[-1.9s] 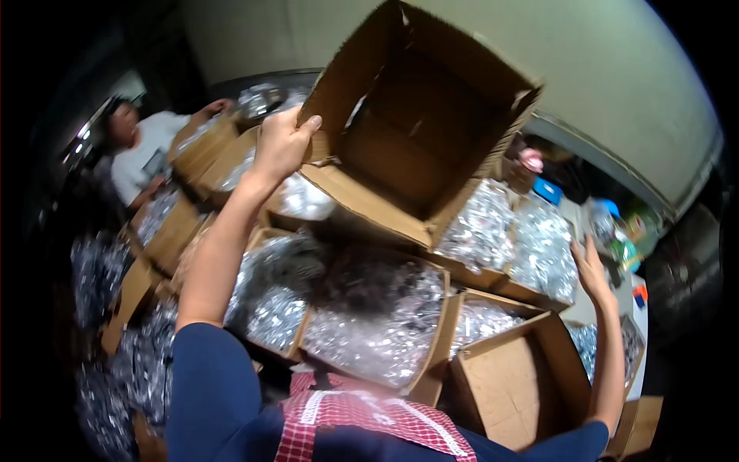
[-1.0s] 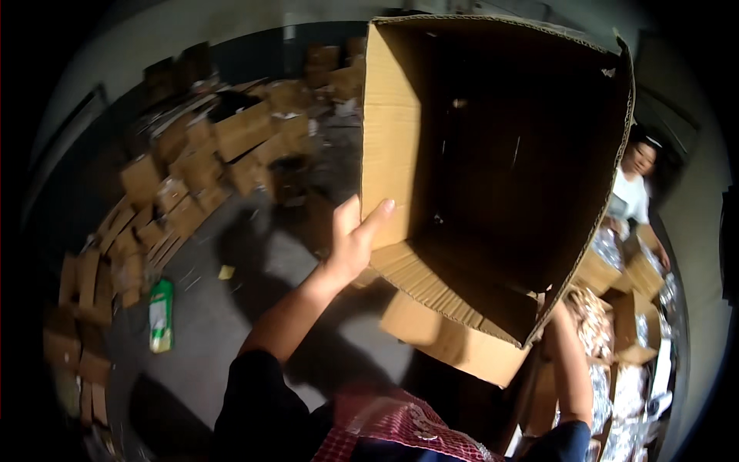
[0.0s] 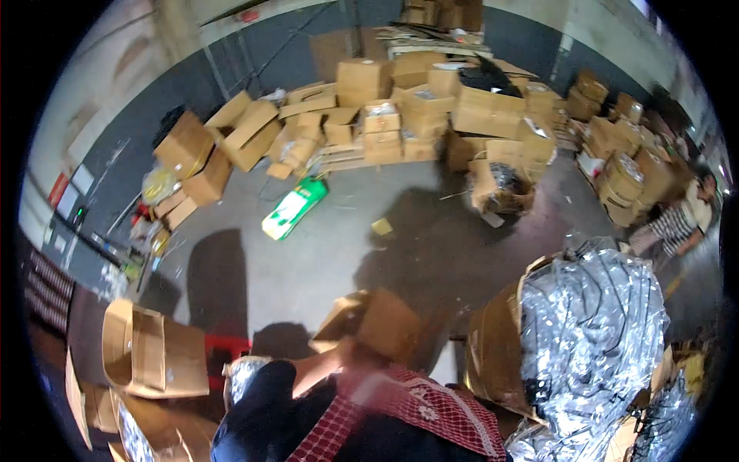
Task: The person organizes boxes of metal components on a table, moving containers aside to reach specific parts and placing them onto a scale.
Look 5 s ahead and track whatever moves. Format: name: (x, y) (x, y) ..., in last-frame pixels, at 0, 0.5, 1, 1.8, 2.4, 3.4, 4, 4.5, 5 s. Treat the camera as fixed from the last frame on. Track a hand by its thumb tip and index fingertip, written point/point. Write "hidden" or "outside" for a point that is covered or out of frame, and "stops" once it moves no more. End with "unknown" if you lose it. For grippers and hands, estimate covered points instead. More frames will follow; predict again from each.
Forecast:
left hand: (355, 330)/(365, 344) (307, 161)/(312, 166) (404, 324)/(410, 325) (383, 452)/(387, 453) outside unknown
right hand: (442, 391)/(439, 390) (441, 403)/(449, 407) (368, 386)/(369, 389) (256, 430)/(252, 429) outside unknown

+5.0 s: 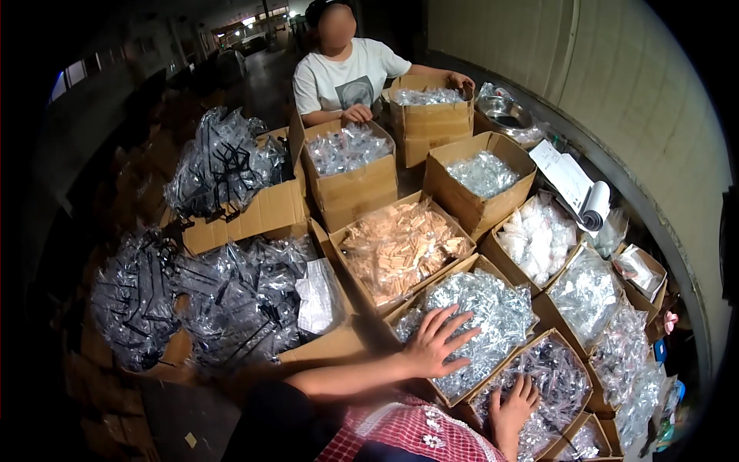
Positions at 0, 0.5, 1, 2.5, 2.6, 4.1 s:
left hand: (471, 360)/(480, 327) (468, 360)/(477, 327) (410, 183)/(400, 163) (492, 210)/(486, 202) (491, 209)/(486, 201) (496, 210)/(491, 203)

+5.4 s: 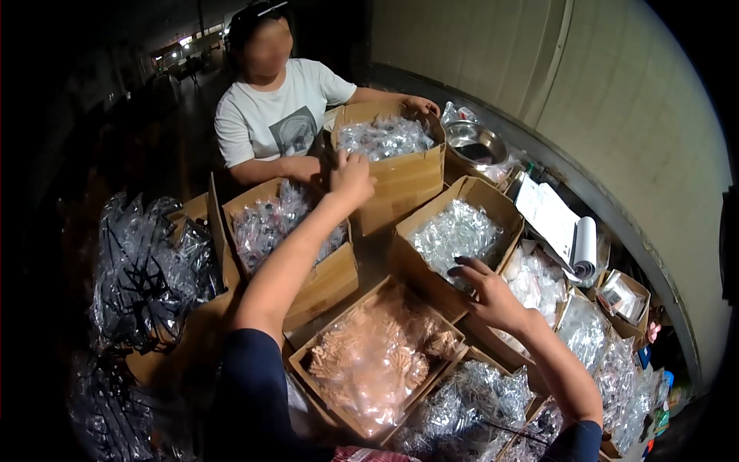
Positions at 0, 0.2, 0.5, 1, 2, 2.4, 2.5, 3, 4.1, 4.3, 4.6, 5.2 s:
tall box of red-striped zip bags: (389, 154) (390, 156) (389, 156) (389, 157) (397, 138) (428, 127) (466, 179) (472, 427) (504, 423) (537, 418) (538, 406) (539, 418)
deep box half full of silver parts: (457, 239) (457, 239) (455, 243) (453, 242) (460, 255) (460, 255) (460, 255) (460, 255) (460, 255) (460, 255) (460, 255) (453, 242)
left hand: (374, 183)/(367, 162) (376, 183)/(367, 166) (376, 184)/(368, 168) (381, 185)/(372, 170) (392, 172)/(386, 163) (380, 73)/(358, 62) (440, 97)/(413, 81) outside (361, 436)/(337, 424) (470, 359)/(452, 348) (522, 309)/(502, 325) (416, 197)/(410, 192)
right hand: (464, 300)/(456, 272) (448, 299)/(439, 276) (445, 309)/(448, 270) (444, 300)/(445, 286) (432, 187)/(433, 177) (474, 99)/(461, 86) (548, 153)/(528, 127) outside (620, 395)/(619, 375) (636, 424)/(635, 408) (603, 443)/(602, 434) (604, 450)/(603, 433)

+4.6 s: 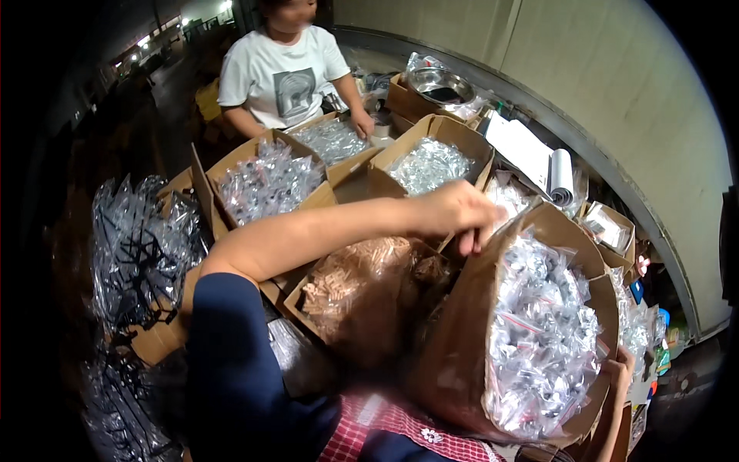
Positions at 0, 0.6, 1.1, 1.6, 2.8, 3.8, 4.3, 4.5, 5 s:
tall box of red-striped zip bags: (533, 329) (537, 343) (526, 342) (532, 338) (473, 137) (427, 172) (436, 168) stops
deep box half full of silver parts: (430, 169) (428, 177) (368, 152) (359, 126) (359, 126) (359, 126) (338, 123) (341, 129) (354, 124)
left hand: (495, 212)/(478, 232) (388, 139)/(382, 135) (329, 124)/(321, 119) (442, 167)/(434, 164) (404, 84)/(400, 79) (389, 139)/(382, 138) (388, 113)/(381, 113) (389, 142)/(383, 142) (321, 181)/(290, 160)
right hand: (606, 366)/(603, 357) (608, 375)/(604, 358) (603, 383)/(605, 366) (605, 382)/(611, 364) (546, 176)/(541, 167) (481, 209)/(483, 194) (504, 190)/(508, 185) (499, 189)/(497, 181) (361, 163)/(357, 139)

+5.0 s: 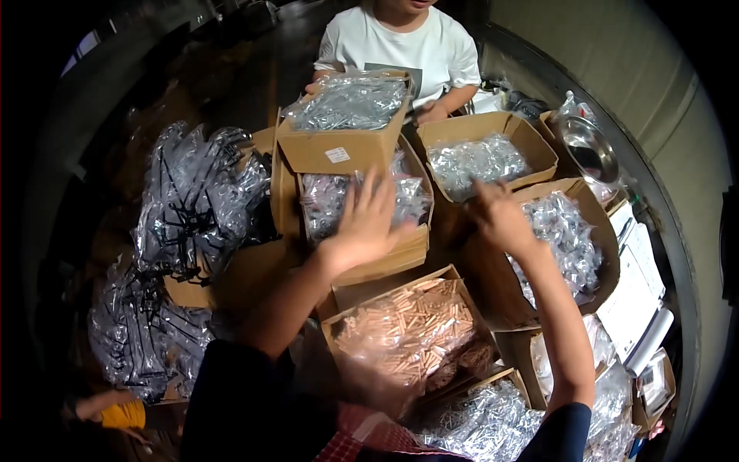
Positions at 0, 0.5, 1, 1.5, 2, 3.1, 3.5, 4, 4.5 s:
deep box half full of silver parts: (483, 165) (479, 155) (493, 153) (493, 163) stops
shallow labelled box of silver pins: (346, 118) (346, 118) (346, 118) (346, 118) (407, 127) outside outside stops
left hand: (419, 217)/(394, 174) (456, 205)/(463, 190) (503, 188)/(502, 180) (375, 201)/(371, 189) (309, 143)/(336, 149) outside outside outside outside
right hand: (472, 211)/(478, 179) (535, 187)/(526, 170) (549, 179)/(549, 152) (461, 200)/(465, 186) (467, 138)/(447, 143) outside outside unknown

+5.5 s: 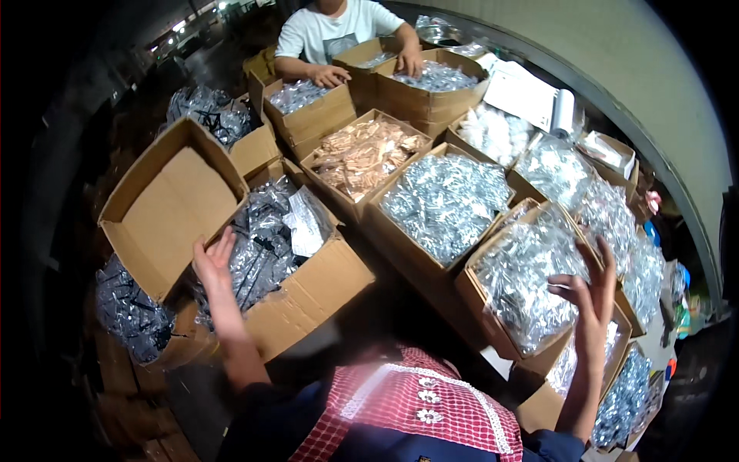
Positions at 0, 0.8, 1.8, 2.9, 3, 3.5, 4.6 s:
shallow empty cardboard box: (173, 208) (292, 222) stops
shallow box of shiny bagged parts: (577, 360) (577, 360) (594, 342) (582, 341) (576, 344) (555, 362) (551, 396)
left hand: (201, 237)/(210, 232) (351, 193)/(350, 195) (343, 203)/(347, 193) (537, 353)/(527, 367) (532, 358)/(527, 365) (500, 392)/(497, 392) (490, 388)/(495, 382)
right hand: (577, 278)/(599, 238) (545, 369)/(564, 357) (547, 360)/(562, 329) (580, 368)/(592, 359) (596, 365)/(614, 357) (568, 397)/(580, 388) (559, 448)/(577, 419)

